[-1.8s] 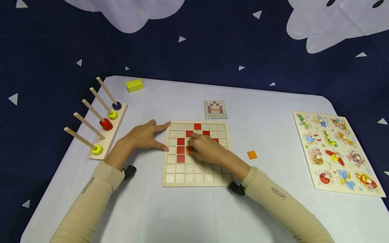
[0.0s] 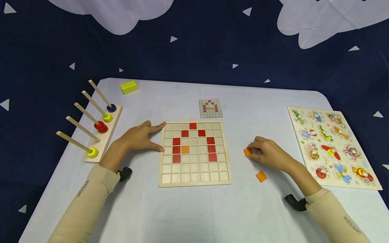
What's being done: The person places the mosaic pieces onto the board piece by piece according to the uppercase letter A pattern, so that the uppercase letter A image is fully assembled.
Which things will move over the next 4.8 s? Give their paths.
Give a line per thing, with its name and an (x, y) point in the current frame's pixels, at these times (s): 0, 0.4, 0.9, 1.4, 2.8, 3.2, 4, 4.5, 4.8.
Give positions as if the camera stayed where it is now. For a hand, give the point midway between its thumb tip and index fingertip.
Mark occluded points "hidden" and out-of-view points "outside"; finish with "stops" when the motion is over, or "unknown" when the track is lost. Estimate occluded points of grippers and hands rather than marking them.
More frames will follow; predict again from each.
orange square mosaic tile: (247, 153) (247, 153) (232, 148) (213, 146) (194, 148) stops
right hand: (250, 154) (248, 155) (233, 152) (214, 150) (195, 150) (195, 151) (198, 150) (226, 155) (241, 163)

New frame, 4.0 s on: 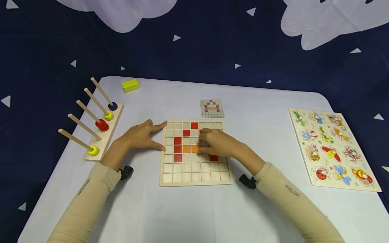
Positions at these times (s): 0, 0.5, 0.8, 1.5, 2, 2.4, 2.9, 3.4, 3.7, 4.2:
orange square mosaic tile: (262, 177) (262, 177) (262, 177) (262, 176) (261, 175) (257, 173) (242, 165) (226, 157) (221, 155) (214, 152)
right hand: (199, 150) (228, 156) (242, 163) (259, 179) (261, 179) (257, 176) (242, 168) (227, 160) (220, 158) (214, 155)

